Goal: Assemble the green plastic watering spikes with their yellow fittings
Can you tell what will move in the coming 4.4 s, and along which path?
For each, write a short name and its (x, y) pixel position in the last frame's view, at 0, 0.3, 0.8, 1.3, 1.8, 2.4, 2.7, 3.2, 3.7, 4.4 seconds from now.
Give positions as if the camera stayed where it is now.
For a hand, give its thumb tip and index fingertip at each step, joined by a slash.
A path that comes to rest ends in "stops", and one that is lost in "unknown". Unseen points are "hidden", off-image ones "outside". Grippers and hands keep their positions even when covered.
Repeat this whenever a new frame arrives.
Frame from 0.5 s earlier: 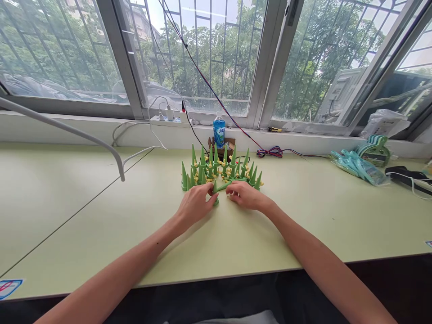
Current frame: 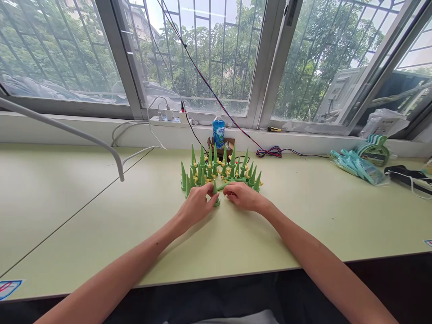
green plastic watering spike: (215, 193) (216, 194) (217, 193) (215, 192) (215, 193) (216, 192) (214, 189) (217, 188) (217, 187) (220, 184)
small yellow fitting: (226, 196) (223, 197) (228, 195) (222, 196) (221, 195) (221, 194) (220, 192) (222, 193) (222, 191) (226, 183)
left hand: (219, 194)/(212, 199) (219, 194)/(213, 199) (219, 194)/(214, 199) (218, 193)/(213, 198) (217, 193)/(213, 198) (217, 194)/(213, 198) (217, 191)/(212, 197) (219, 191)/(213, 196) (219, 190)/(215, 196) (219, 183)/(215, 181)
right hand: (231, 196)/(225, 199) (228, 200)/(223, 201) (227, 199)/(227, 197) (227, 199)/(222, 198) (225, 199)/(221, 195) (223, 198)/(220, 193) (221, 196)/(222, 191) (221, 193)/(223, 190) (219, 191)/(223, 193) (224, 182)/(226, 184)

